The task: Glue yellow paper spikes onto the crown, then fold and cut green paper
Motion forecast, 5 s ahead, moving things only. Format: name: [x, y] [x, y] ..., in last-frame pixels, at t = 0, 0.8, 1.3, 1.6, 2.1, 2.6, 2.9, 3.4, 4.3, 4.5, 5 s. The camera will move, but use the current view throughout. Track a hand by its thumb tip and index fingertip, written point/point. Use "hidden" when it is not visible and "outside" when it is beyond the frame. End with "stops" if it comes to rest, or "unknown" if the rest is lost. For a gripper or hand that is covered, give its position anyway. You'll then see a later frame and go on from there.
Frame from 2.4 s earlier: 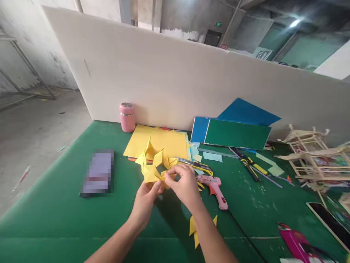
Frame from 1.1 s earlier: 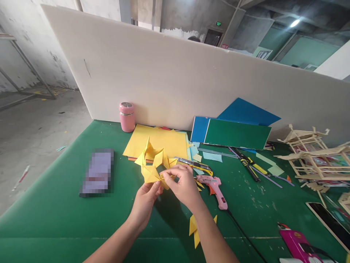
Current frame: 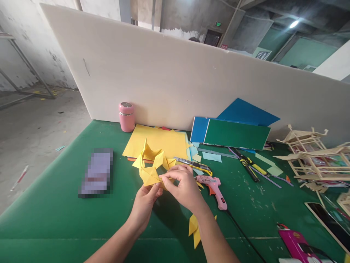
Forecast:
yellow paper crown: [153, 165] [151, 164] [156, 164] [158, 164] [158, 164] [166, 156] [165, 164] stops
pink hot glue gun: [214, 187] [214, 187] [214, 187] [214, 187] [214, 187] [214, 187] [213, 186] [212, 185] [219, 186] [214, 190] [207, 199]
large yellow paper spike: [192, 225] [192, 225] [192, 225] [192, 225] [192, 225] [192, 225] [192, 225] [195, 217] [172, 191] [169, 188] [164, 188]
left hand: [162, 181]/[162, 182] [165, 183]/[162, 183] [161, 180]/[160, 181] [161, 180]/[160, 181] [160, 181]/[158, 178] [157, 176]/[153, 175] [153, 181]/[150, 187] [196, 255]/[208, 230] [175, 198]/[171, 195] [171, 191]/[162, 187] [170, 189]/[161, 186]
right hand: [162, 176]/[159, 183] [162, 178]/[159, 187] [167, 172]/[162, 172] [168, 180]/[166, 176] [175, 181]/[168, 172] [170, 174]/[165, 176] [193, 173]/[190, 170] [216, 197]/[214, 193] [211, 195]/[211, 203] [205, 198]/[202, 197] [202, 206]/[195, 199]

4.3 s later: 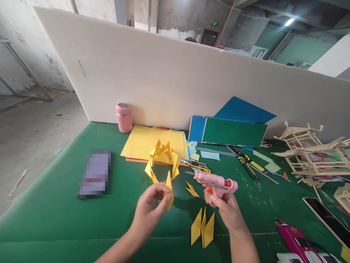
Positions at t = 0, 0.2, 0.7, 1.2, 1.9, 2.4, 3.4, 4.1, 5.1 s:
pink hot glue gun: [217, 184] [212, 188] [204, 197] [202, 194] [207, 189] [215, 174] [211, 186] stops
large yellow paper spike: [169, 190] [165, 187] [161, 187] [160, 186] [159, 186] [158, 182] [156, 179] [169, 168] [166, 169]
left hand: [173, 197]/[169, 195] [168, 190]/[160, 187] [168, 188]/[159, 186] [165, 187]/[158, 184] [163, 187]/[158, 185] [158, 181]/[157, 179] [151, 180]/[142, 178] [155, 185]/[151, 193] [159, 185]/[153, 189]
right hand: [209, 194]/[209, 202] [203, 196]/[200, 195] [200, 204]/[194, 198] [197, 200]/[192, 198] [203, 194]/[199, 193] [212, 177]/[214, 180] [166, 181]/[157, 173] [175, 165]/[172, 166] [171, 168]/[167, 169]

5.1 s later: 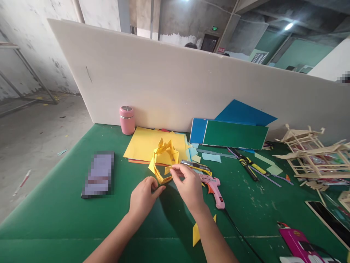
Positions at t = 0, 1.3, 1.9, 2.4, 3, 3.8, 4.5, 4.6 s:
large yellow paper spike: [168, 170] [166, 176] stops
left hand: [161, 186]/[155, 190] [163, 180]/[158, 187] [163, 180]/[158, 186] [162, 180]/[158, 186] [163, 179]/[158, 187] [162, 180]/[158, 186] [162, 183]/[159, 187] [162, 183]/[159, 183]
right hand: [173, 169]/[169, 170] [168, 176]/[166, 177] [168, 177]/[166, 179] [167, 178]/[163, 178] [168, 177]/[166, 179] [167, 176]/[166, 179] stops

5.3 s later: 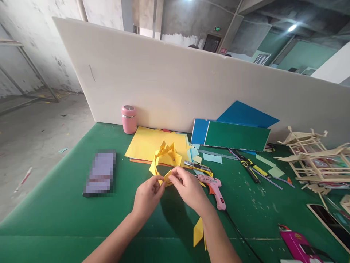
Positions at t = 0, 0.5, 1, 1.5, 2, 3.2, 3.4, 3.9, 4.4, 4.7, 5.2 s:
left hand: [163, 182]/[163, 183] [163, 182]/[163, 184] [162, 182]/[163, 183] [160, 180]/[160, 180] [153, 174]/[159, 167] [152, 177]/[163, 170] [152, 178]/[164, 170] [152, 180]/[164, 172] [154, 181]/[157, 175] [165, 188]/[161, 180] [166, 182]/[169, 182]
right hand: [170, 175]/[170, 179] [170, 181]/[168, 179] [170, 181]/[168, 177] [175, 179]/[170, 169] [160, 167]/[158, 165] [161, 167]/[158, 167] [161, 167]/[158, 170] [162, 165]/[159, 170] [159, 163]/[162, 150] [192, 169]/[188, 164] [221, 194]/[223, 193]

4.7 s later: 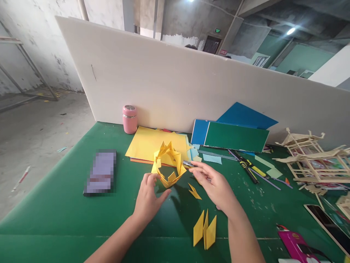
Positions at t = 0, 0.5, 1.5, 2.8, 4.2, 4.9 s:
pink hot glue gun: [214, 188] [213, 187] [221, 180] [218, 185] [209, 194] [212, 191]
small yellow paper spike: hidden [204, 180] [204, 180] [205, 183] [180, 182] [181, 182]
left hand: [165, 187]/[161, 180] [166, 181]/[169, 181] [155, 174]/[156, 162] [210, 188]/[202, 180] [182, 186]/[176, 185] [183, 186]/[177, 185]
right hand: [193, 169]/[189, 164] [220, 194]/[222, 193] [220, 190]/[219, 186] [216, 189]/[210, 196] [203, 200]/[199, 204] [206, 197]/[205, 210]

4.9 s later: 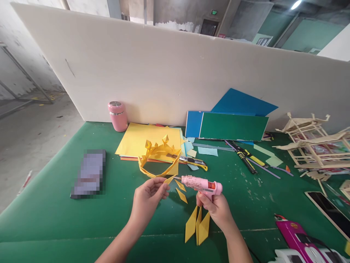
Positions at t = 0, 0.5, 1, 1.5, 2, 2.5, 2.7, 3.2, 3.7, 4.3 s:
pink hot glue gun: [203, 186] [208, 181] [208, 179] [208, 183] stops
small yellow paper spike: [170, 180] [169, 179] [159, 175] [165, 183] [152, 177] [154, 177] [155, 176] [160, 158] [158, 165] [157, 168]
left hand: [171, 184]/[167, 183] [170, 182]/[166, 181] [155, 176]/[155, 177] [158, 185]/[157, 187] [148, 178]/[144, 186] [152, 177]/[150, 176] [153, 173]/[150, 174] [154, 175]/[154, 174] [155, 176]/[157, 177] [155, 175]/[155, 177]
right hand: [198, 193]/[198, 205] [202, 186]/[200, 190] [206, 180]/[209, 186] [176, 182]/[167, 182] [158, 177]/[155, 180] [160, 179]/[156, 182] [161, 177]/[158, 178] [163, 156]/[163, 157] [161, 163]/[162, 168] [159, 165]/[159, 170]

